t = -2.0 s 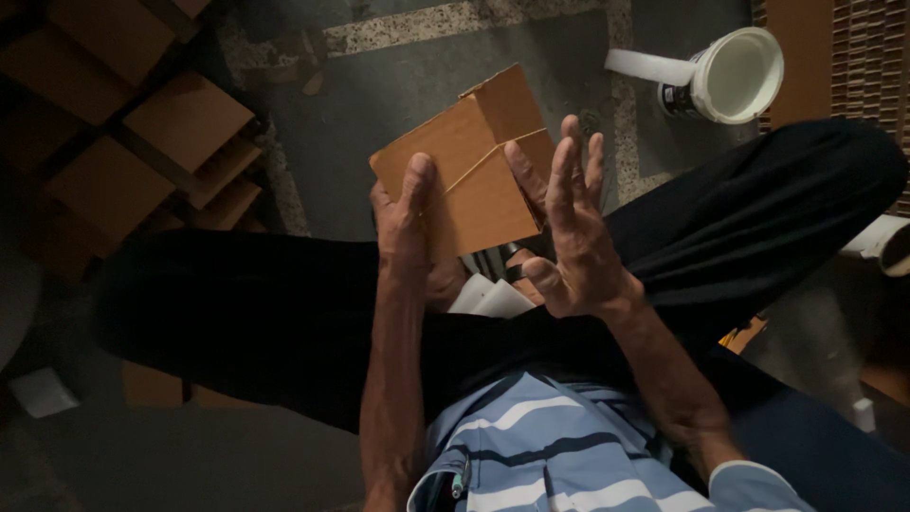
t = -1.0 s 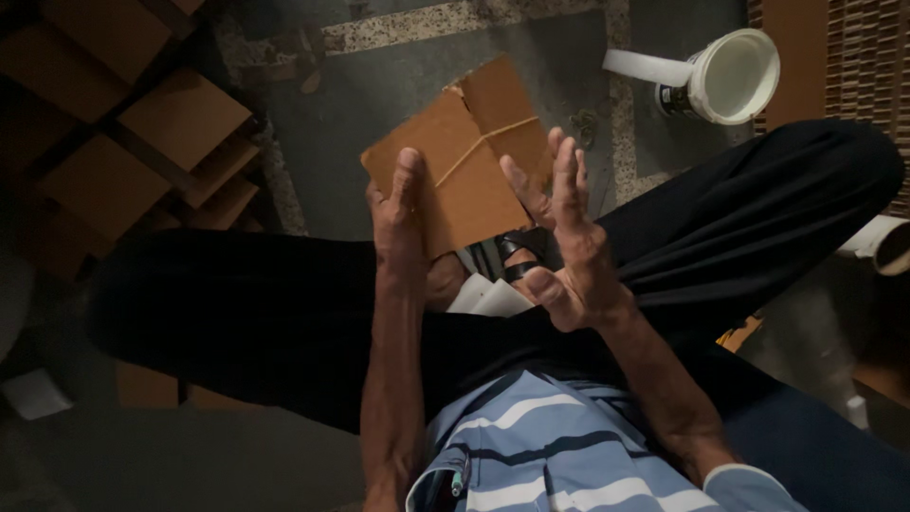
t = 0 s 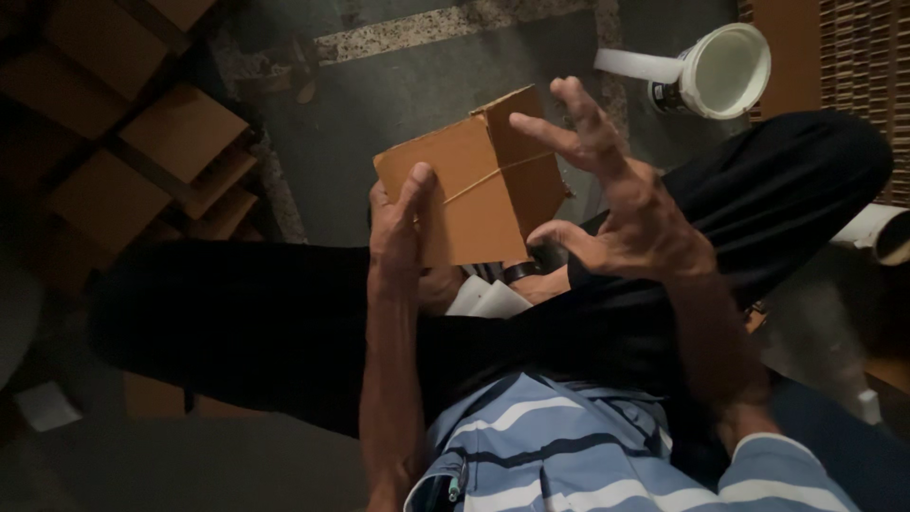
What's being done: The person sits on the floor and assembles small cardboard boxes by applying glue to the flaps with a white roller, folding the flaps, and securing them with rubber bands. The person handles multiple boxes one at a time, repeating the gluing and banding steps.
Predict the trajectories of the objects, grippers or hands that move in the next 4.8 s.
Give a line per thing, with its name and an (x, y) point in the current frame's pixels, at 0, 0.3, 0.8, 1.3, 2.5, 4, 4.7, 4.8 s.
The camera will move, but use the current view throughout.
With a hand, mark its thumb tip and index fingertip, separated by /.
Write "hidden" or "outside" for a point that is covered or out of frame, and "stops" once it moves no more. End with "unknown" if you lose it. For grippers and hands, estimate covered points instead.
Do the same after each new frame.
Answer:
rubber-banded brown cardboard corner box: (473, 179) (481, 188) (477, 200) (478, 201) (480, 199) (480, 194) (476, 183) (474, 178)
left hand: (421, 170)/(439, 168) (432, 177)/(448, 170) (446, 182)/(456, 177) (451, 183)/(460, 177) (455, 181)/(462, 178) (451, 179)/(460, 174) (446, 170)/(455, 167) (444, 167)/(452, 168)
right hand: (532, 243)/(562, 111) (533, 246)/(566, 107) (542, 249)/(557, 112) (547, 242)/(542, 133) (549, 243)/(550, 131) (552, 240)/(565, 139) (561, 236)/(573, 143) (564, 234)/(582, 136)

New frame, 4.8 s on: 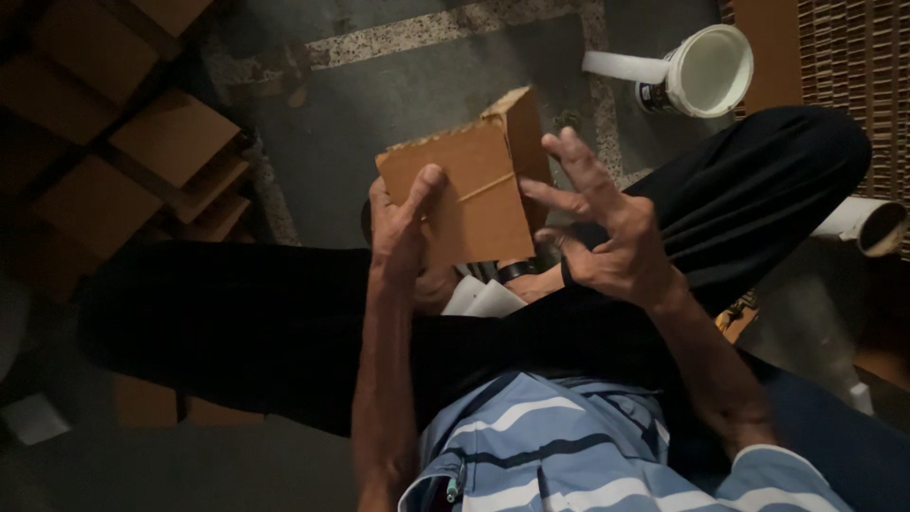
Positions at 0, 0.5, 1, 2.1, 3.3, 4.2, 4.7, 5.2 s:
rubber-banded brown cardboard corner box: (465, 182) (473, 184) (483, 190) (482, 197) (479, 187) (472, 177) (464, 162) (483, 129)
left hand: (434, 171)/(443, 173) (443, 170)/(451, 167) (454, 178)/(460, 172) (459, 183)/(466, 178) (452, 175)/(458, 169) (430, 168)/(442, 167) (410, 154)/(426, 153) (453, 156)/(468, 164)
right hand: (555, 235)/(569, 137) (555, 228)/(571, 147) (558, 225)/(530, 171) (565, 229)/(523, 145) (553, 217)/(543, 201) (551, 273)/(526, 220) (607, 221)/(594, 202) (505, 212)/(547, 158)

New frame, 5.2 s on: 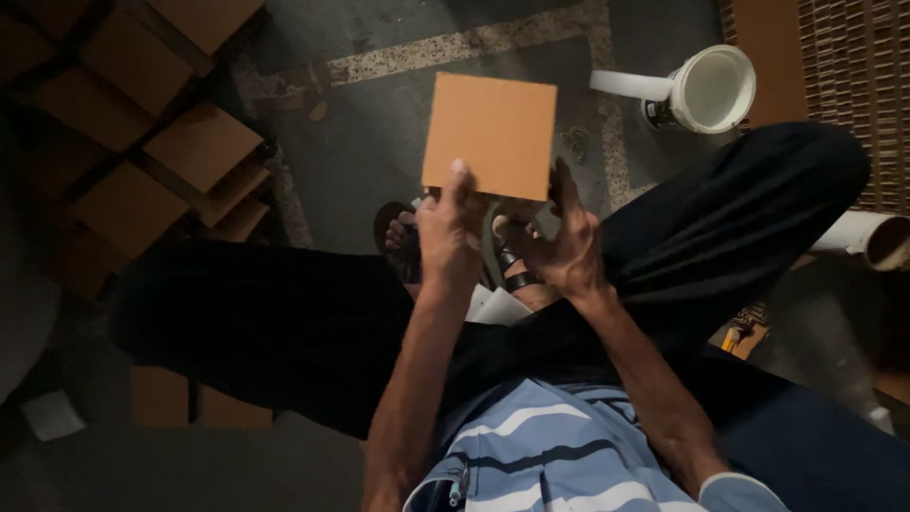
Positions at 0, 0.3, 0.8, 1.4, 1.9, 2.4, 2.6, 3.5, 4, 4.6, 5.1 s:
rubber-banded brown cardboard corner box: (489, 142) (496, 155) (501, 151) (525, 137) (526, 137) (528, 137) (529, 138) (538, 156) (528, 150) (524, 162) (509, 138)
left hand: (459, 168)/(473, 176) (527, 233)/(527, 216) (454, 208)/(425, 177) (479, 204)/(446, 172) (491, 201)/(446, 173) (483, 202)/(449, 171) (488, 202)/(451, 165) (492, 173)/(476, 131) (495, 174)/(466, 124) (491, 168)/(465, 132) (487, 199)/(395, 144)
right hand: (509, 223)/(552, 171) (543, 196)/(555, 172) (558, 188)/(561, 162) (539, 199)/(524, 191) (529, 192)/(516, 192) (531, 192)/(516, 191) (533, 197)/(522, 197) (536, 207)/(538, 198) (532, 205)/(532, 202) (523, 211)/(523, 207) (518, 200)/(517, 187)

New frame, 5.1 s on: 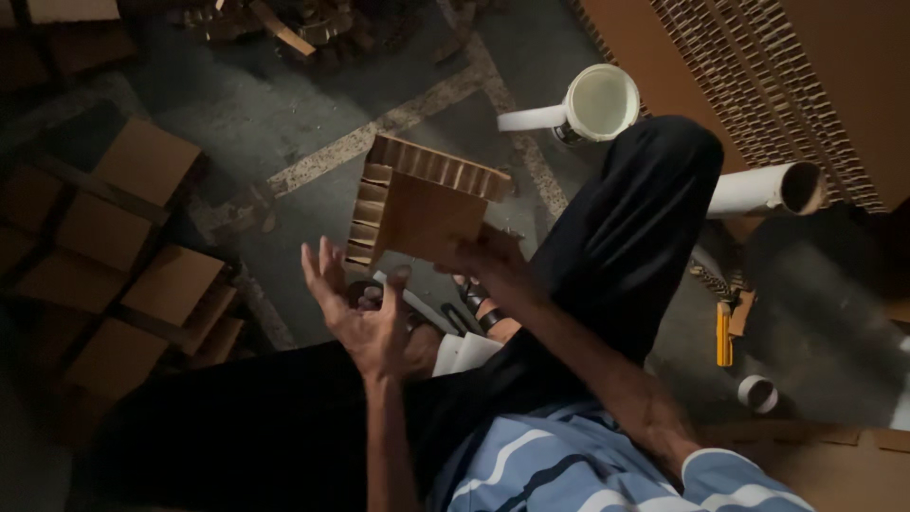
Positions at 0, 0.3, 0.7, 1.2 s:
rubber-banded brown cardboard corner box: (424, 203) (414, 206) (407, 213) (401, 204)
left hand: (407, 267)/(314, 245) (418, 261)/(415, 254) (400, 254)/(405, 255) (383, 257)/(382, 259)
right hand: (448, 254)/(448, 241) (447, 257)/(441, 248) (441, 275)/(440, 267) (471, 226)/(486, 173)

